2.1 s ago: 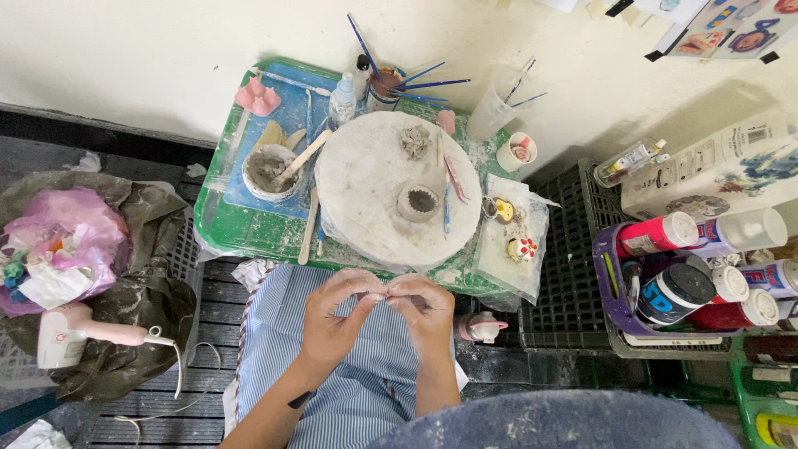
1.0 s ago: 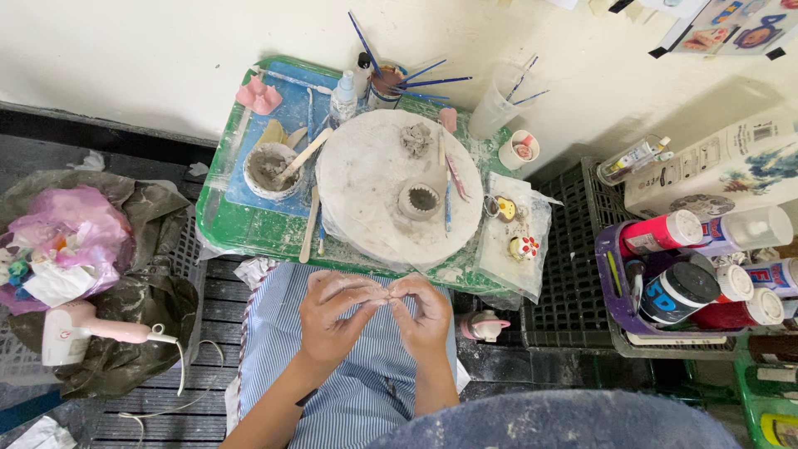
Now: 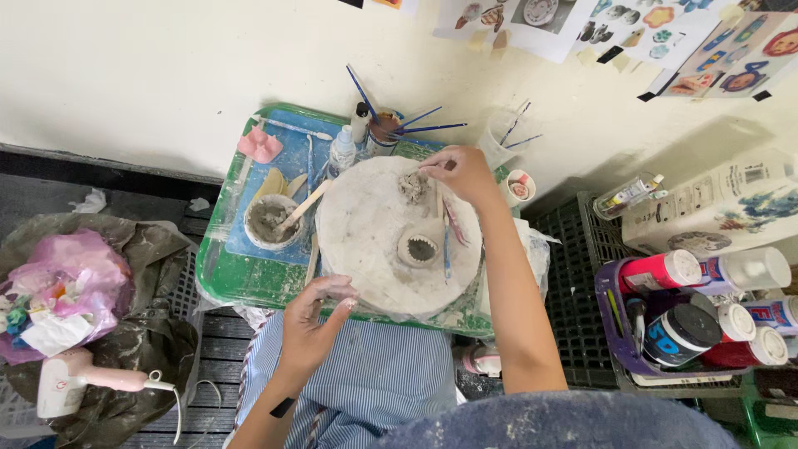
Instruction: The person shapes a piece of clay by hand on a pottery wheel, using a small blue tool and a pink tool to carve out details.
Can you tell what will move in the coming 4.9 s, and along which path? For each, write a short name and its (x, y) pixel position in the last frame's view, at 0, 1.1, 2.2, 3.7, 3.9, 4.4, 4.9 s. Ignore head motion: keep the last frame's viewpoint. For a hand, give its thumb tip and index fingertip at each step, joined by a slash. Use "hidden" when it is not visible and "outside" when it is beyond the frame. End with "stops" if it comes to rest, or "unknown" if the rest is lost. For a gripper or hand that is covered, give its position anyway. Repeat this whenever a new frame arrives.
small clear spray bottle: (343, 152) (343, 152) (343, 152) (421, 165) (408, 204) (409, 209) (392, 104)
tiny piece of clay: (354, 297) (419, 289) (374, 215) (354, 209) (360, 214) (359, 213) (349, 221)
left hand: (350, 302)/(348, 280) (414, 295)/(410, 275) (364, 219)/(372, 213) (350, 218)/(351, 207) (354, 223)/(356, 211) (354, 219)/(357, 211) (351, 229)/(351, 222)
right hand: (424, 170)/(424, 165) (432, 295)/(429, 281) (383, 223)/(381, 209) (403, 178)/(411, 127) (398, 219)/(371, 198) (393, 225)/(366, 202) (376, 119)/(387, 64)

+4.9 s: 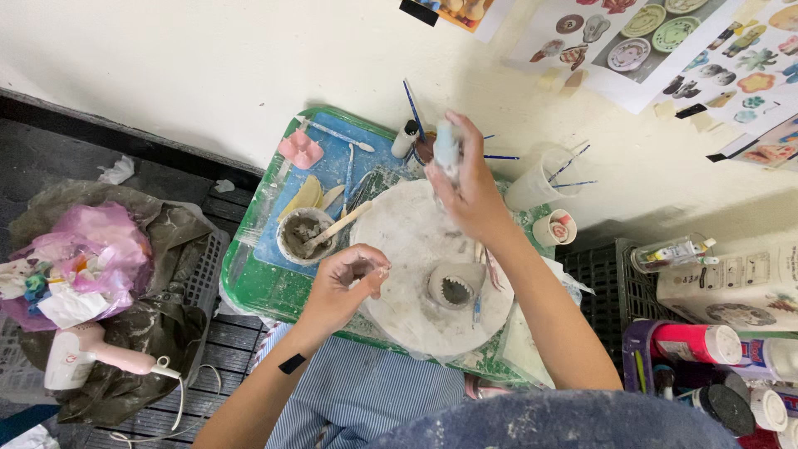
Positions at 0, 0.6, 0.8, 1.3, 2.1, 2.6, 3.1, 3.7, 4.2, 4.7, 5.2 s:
small clear spray bottle: (446, 155) (378, 160) (381, 161) (397, 174) stops
tiny piece of clay: (385, 268) (373, 269) (374, 268) (392, 275) (454, 357) (479, 334) (462, 324) stops
left hand: (386, 277)/(387, 269) (371, 277)/(372, 270) (372, 273)/(372, 269) (389, 279)/(388, 273) (448, 367)/(453, 354) (432, 348)/(433, 341) stops
right hand: (429, 170)/(451, 118) (378, 160)/(380, 139) (379, 154)/(383, 136) (416, 180)/(418, 157) (459, 368)/(462, 356) (483, 344)/(485, 334) (475, 336)/(472, 322) (468, 334)/(469, 322) stops

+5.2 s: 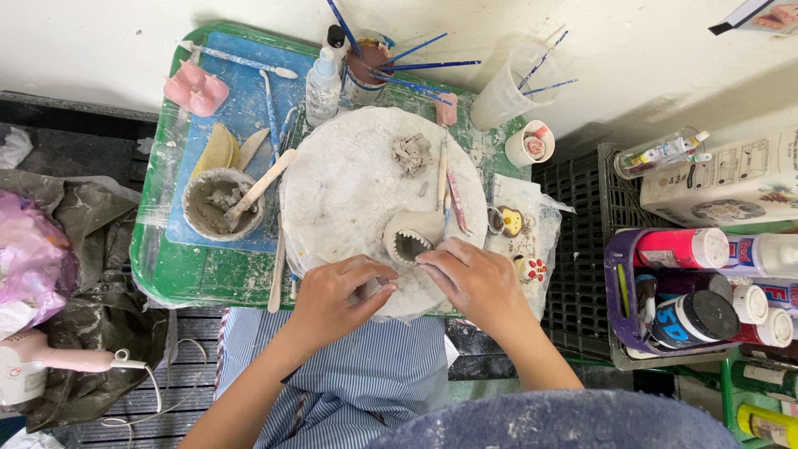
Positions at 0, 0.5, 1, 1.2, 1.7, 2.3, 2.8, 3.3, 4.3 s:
pink sculpting tool: (456, 203) (456, 203) (456, 203) (456, 203) (456, 203) (456, 203) (456, 203) (457, 228) (463, 220)
toothed clay sculpture: (411, 239) (411, 239) (411, 239) (411, 239) (411, 239) (411, 239) (390, 244) stops
left hand: (393, 289)/(390, 279) (393, 290)/(389, 279) (385, 282)/(381, 261) (373, 265)/(363, 237) (376, 269)/(369, 242) (376, 267)/(369, 240) (381, 285)/(380, 261) (391, 274)/(388, 260) (387, 272)/(388, 261)
right hand: (425, 268)/(424, 259) (425, 270)/(425, 259) (446, 266)/(450, 256) (425, 278)/(433, 273) (412, 265)/(420, 260) (441, 271)/(448, 265) (427, 259)/(430, 245) (457, 258)/(460, 247) (466, 242)/(473, 223)

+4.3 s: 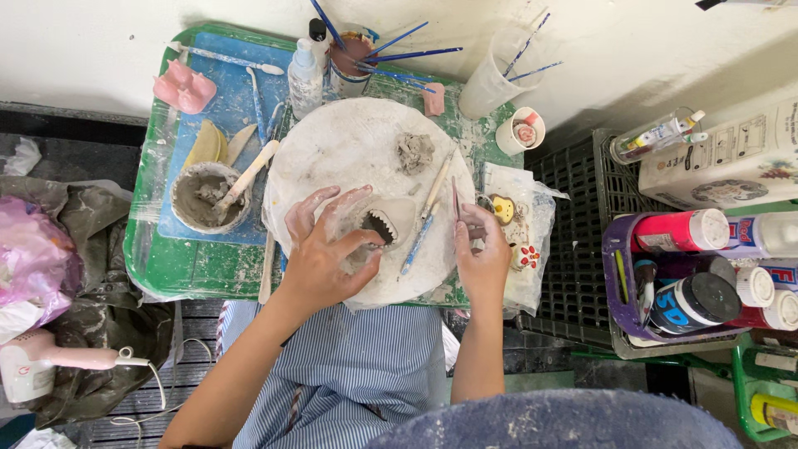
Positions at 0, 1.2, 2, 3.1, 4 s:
pink sculpting tool: (456, 205) (450, 208) (453, 212) (430, 313) (423, 316)
right hand: (460, 226)/(466, 207) (457, 229)/(465, 213) (443, 229)/(464, 215) (415, 287)/(440, 288) (402, 286)/(419, 289)

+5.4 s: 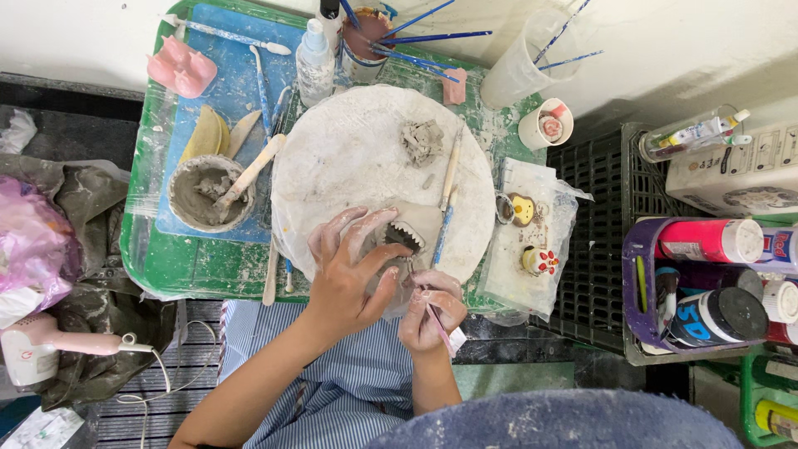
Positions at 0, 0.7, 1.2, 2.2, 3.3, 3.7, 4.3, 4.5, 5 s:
pink sculpting tool: (438, 322) (441, 325) (466, 307) (461, 308) (449, 316) (452, 314) (452, 314) (452, 314) (482, 283)
right hand: (418, 290)/(433, 294) (421, 291)/(436, 293) (452, 294)/(466, 284) (448, 295)/(459, 285) (433, 293)/(450, 294) (436, 295)/(454, 293) (435, 294)/(451, 291) (433, 293)/(451, 290) (457, 281)/(487, 265)

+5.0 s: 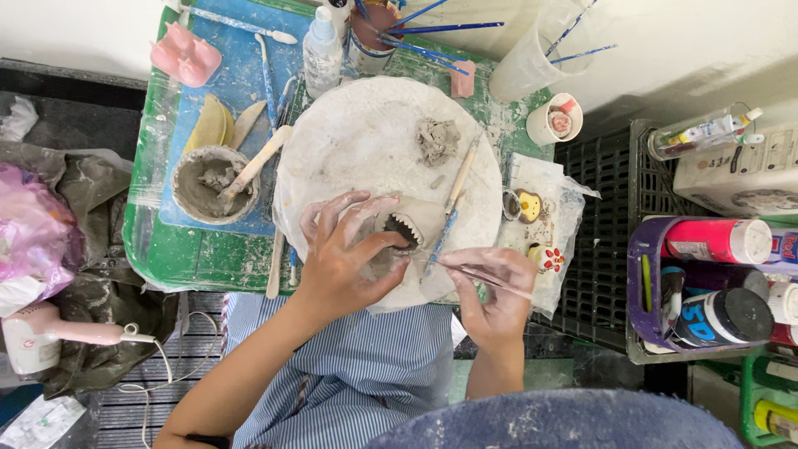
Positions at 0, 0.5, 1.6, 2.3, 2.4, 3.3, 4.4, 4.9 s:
pink sculpting tool: (483, 278) (457, 274) (473, 284) (445, 310) (445, 310) (459, 313) (446, 306) (468, 308)
right hand: (458, 275)/(488, 260) (435, 265)/(452, 268) (448, 272)/(471, 275) (423, 284)/(448, 299) (422, 283)/(447, 298) (436, 290)/(463, 302) (423, 288)/(445, 301) (443, 290)/(466, 296)

